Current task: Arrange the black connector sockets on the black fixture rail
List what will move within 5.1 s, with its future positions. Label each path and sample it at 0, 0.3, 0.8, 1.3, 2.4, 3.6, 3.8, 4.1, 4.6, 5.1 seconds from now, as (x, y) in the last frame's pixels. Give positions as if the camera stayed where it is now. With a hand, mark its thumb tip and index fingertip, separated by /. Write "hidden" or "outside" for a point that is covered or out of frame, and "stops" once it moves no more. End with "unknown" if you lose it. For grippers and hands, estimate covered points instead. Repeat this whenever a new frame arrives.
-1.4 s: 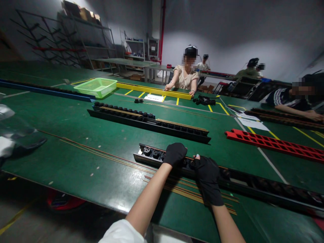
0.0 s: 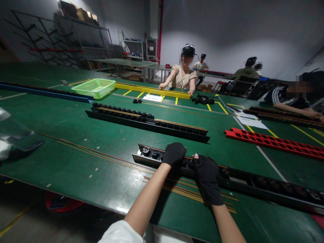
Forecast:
right hand: (196, 156)/(197, 163) (196, 156)/(196, 162) (196, 156)/(196, 163) (199, 156)/(200, 161) (207, 156)/(209, 162) (209, 157)/(208, 154) (207, 156)/(206, 153) (206, 157)/(204, 156) (203, 156)/(201, 154) (201, 157)/(200, 154)

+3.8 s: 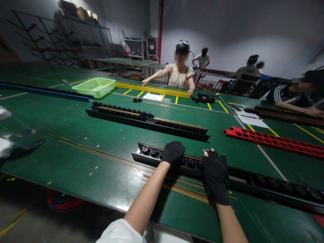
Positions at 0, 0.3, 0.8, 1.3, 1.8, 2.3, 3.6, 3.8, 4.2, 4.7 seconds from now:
left hand: (183, 150)/(181, 150) (182, 151)/(181, 151) (182, 151)/(181, 151) (182, 151)/(181, 151) (182, 153)/(180, 151) (182, 153)/(180, 152) (184, 150)/(181, 151) (185, 151)/(181, 151) (185, 152)/(181, 151) (187, 165)/(185, 152)
right hand: (207, 155)/(206, 152) (206, 155)/(204, 154) (203, 155)/(201, 152) (201, 156)/(200, 152) (197, 157)/(196, 153) (195, 157)/(194, 151) (181, 163)/(185, 153) (180, 164)/(186, 152) (179, 166)/(186, 153) (188, 162)/(185, 153)

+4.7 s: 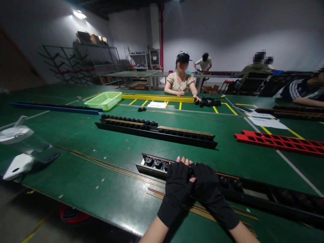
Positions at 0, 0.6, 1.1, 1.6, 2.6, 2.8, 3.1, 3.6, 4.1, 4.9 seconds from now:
left hand: (192, 177)/(190, 162) (181, 172)/(182, 159) (176, 171)/(177, 158) (167, 167)/(167, 155) (158, 160)/(154, 151) (162, 162)/(158, 152) (163, 163)/(160, 152) (170, 166)/(170, 155) (177, 170)/(176, 156) (184, 172)/(184, 159)
right hand: (194, 174)/(190, 164) (188, 175)/(190, 163) (184, 178)/(191, 163) (183, 179)/(191, 163) (184, 179)/(191, 163) (183, 179)/(191, 162) (183, 179)/(192, 163) (182, 179)/(193, 166) (184, 177)/(192, 166) (192, 173)/(192, 166)

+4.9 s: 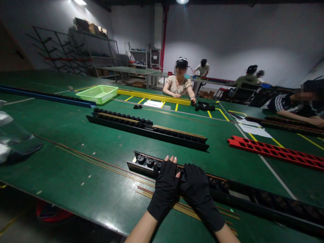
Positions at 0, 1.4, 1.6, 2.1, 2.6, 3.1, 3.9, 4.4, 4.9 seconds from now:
left hand: (176, 173)/(177, 159) (184, 179)/(186, 164) (184, 179)/(185, 164) (184, 178)/(186, 163) (184, 178)/(186, 163) (184, 178)/(185, 163) (183, 177)/(185, 163) (183, 178)/(186, 164) (186, 180)/(186, 164)
right hand: (184, 174)/(184, 167) (189, 177)/(189, 164) (189, 177)/(194, 161) (188, 176)/(197, 161) (189, 177)/(196, 162) (189, 177)/(199, 161) (191, 177)/(200, 162) (190, 177)/(200, 163) (192, 183)/(203, 163)

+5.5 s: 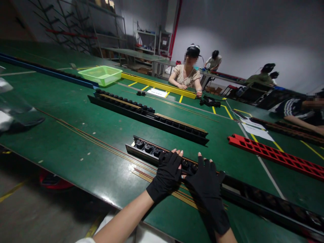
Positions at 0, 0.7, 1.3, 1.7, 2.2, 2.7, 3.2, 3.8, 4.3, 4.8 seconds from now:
left hand: (182, 169)/(184, 154) (179, 166)/(182, 152) (178, 166)/(181, 151) (178, 165)/(183, 152) (180, 166)/(183, 152) (179, 164)/(182, 151) (174, 160)/(177, 148) (166, 156)/(169, 144) (162, 152)/(164, 141) (154, 147)/(155, 137)
right hand: (186, 172)/(201, 154) (185, 170)/(199, 152) (185, 169)/(196, 155) (185, 167)/(192, 153) (183, 166)/(185, 152) (182, 166)/(182, 154) (179, 167)/(181, 155) (174, 169)/(181, 155) stops

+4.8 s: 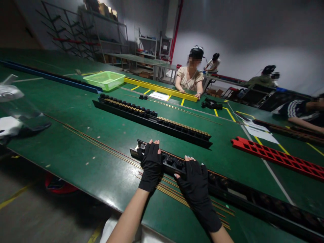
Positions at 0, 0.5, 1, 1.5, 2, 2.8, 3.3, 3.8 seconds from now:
left hand: (158, 151)/(160, 141) (152, 148)/(152, 139) (157, 150)/(156, 139) (162, 154)/(164, 143) (168, 157)/(171, 146) (180, 165)/(183, 152) (184, 168)/(187, 156) (183, 166)/(185, 154)
right hand: (179, 173)/(186, 159) (179, 173)/(186, 159) (179, 173)/(186, 160) (179, 173)/(186, 159) (179, 173)/(186, 159) (186, 172)/(185, 159) (187, 170)/(188, 157) (187, 169)/(194, 156)

